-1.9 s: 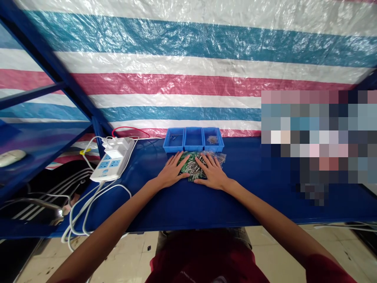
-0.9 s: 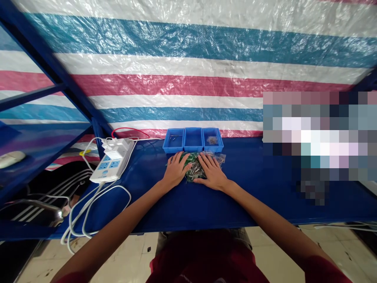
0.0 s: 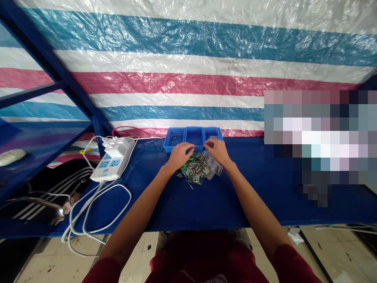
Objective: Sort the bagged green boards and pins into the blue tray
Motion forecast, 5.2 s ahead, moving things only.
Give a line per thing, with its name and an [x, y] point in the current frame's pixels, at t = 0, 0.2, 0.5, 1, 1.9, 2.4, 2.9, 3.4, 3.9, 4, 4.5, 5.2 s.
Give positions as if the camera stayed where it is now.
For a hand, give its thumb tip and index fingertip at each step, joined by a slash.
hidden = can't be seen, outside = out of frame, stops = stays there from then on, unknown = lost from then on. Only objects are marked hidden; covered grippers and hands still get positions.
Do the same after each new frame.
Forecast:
left hand: [193, 148]/[196, 147] [192, 153]/[195, 151] [192, 158]/[193, 157] [191, 157]/[193, 158] [187, 147]/[189, 148] [188, 144]/[187, 143] [195, 148]/[191, 147] [193, 146]/[189, 146] stops
right hand: [205, 145]/[203, 146] [199, 155]/[200, 153] [197, 155]/[198, 152] [198, 148]/[197, 148] [200, 145]/[198, 149] [195, 147]/[195, 150] [198, 145]/[198, 149] [199, 152]/[193, 147] stops

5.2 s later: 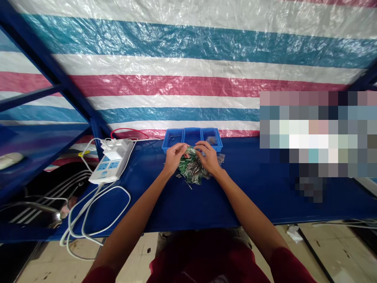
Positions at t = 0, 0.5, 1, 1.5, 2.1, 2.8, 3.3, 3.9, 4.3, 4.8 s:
left hand: [188, 146]/[189, 147] [189, 147]/[184, 144] [191, 150]/[187, 145] [191, 150]/[189, 150] [191, 149]/[190, 149] [189, 148]/[189, 149] [188, 147]/[189, 148] [187, 147]/[187, 147] [180, 143]/[181, 141] [190, 154]/[191, 154]
right hand: [197, 150]/[192, 149] [198, 150]/[192, 143] [195, 149]/[194, 145] [195, 149]/[195, 148] [195, 149]/[195, 149] [196, 149]/[195, 149] [195, 151]/[193, 151] [192, 151]/[194, 154] [198, 144]/[198, 141] [205, 151]/[205, 152]

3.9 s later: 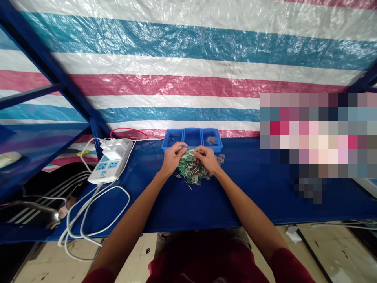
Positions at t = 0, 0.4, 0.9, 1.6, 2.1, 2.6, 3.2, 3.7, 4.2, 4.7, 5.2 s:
bagged green circuit board: [190, 153] [192, 144] stops
small metal pin: hidden hidden hidden [197, 149] [193, 152] [193, 150] [192, 150] [191, 152] [190, 153] [191, 147] [193, 150]
left hand: [187, 148]/[187, 147] [180, 143]/[181, 141] [190, 155]/[192, 155] [193, 153]/[194, 151] [192, 152]/[191, 155] [192, 149]/[191, 151] [192, 151]/[190, 149] [189, 150]/[190, 153] [189, 150]/[189, 156] [187, 147]/[185, 150] [189, 150]/[192, 151]
right hand: [192, 152]/[194, 154] [199, 145]/[198, 141] [205, 152]/[205, 152] [200, 148]/[200, 150] [195, 152]/[195, 156] [195, 149]/[194, 156] [195, 149]/[195, 154] [195, 150]/[194, 155] [193, 151]/[193, 156] [197, 146]/[194, 154] [198, 146]/[196, 154]

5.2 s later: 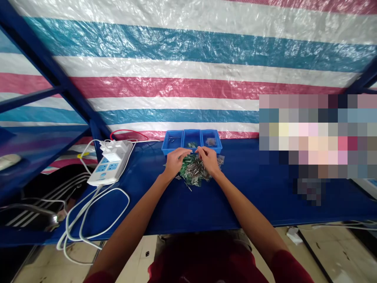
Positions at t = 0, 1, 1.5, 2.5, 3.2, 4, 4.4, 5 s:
bagged green circuit board: hidden hidden [192, 157] [193, 151] [192, 149] [191, 150] [188, 137] [189, 139]
left hand: [189, 152]/[192, 153] [180, 142]/[179, 141] [188, 153]/[191, 153] [192, 152]/[192, 153] [192, 151]/[189, 147] [189, 149]/[188, 149] [189, 137]/[190, 129] [186, 153]/[189, 153]
right hand: [198, 147]/[196, 155] [199, 149]/[198, 153] [194, 157]/[195, 156] [198, 147]/[198, 150] [200, 150]/[194, 146] [198, 151]/[197, 147] [208, 144]/[205, 144] [201, 156]/[200, 157]

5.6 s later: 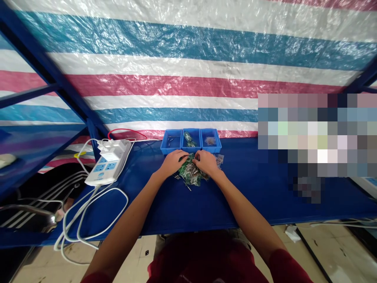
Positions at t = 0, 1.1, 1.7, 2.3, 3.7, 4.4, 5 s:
right hand: [193, 160]/[195, 159] [196, 159]/[194, 159] [199, 152]/[195, 149] [193, 150]/[191, 152] [196, 146]/[195, 155] [192, 150]/[192, 157] [193, 150]/[191, 153]

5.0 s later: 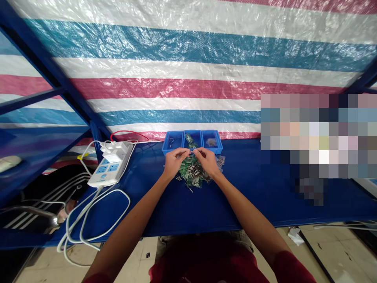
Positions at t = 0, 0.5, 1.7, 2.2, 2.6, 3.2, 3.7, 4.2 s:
small metal pin: [191, 152] [189, 148] [173, 141] stops
left hand: [190, 152]/[190, 152] [182, 147]/[184, 148] [191, 160]/[193, 160] [187, 149]/[188, 148] [193, 154]/[191, 149] [190, 151]/[190, 152] stops

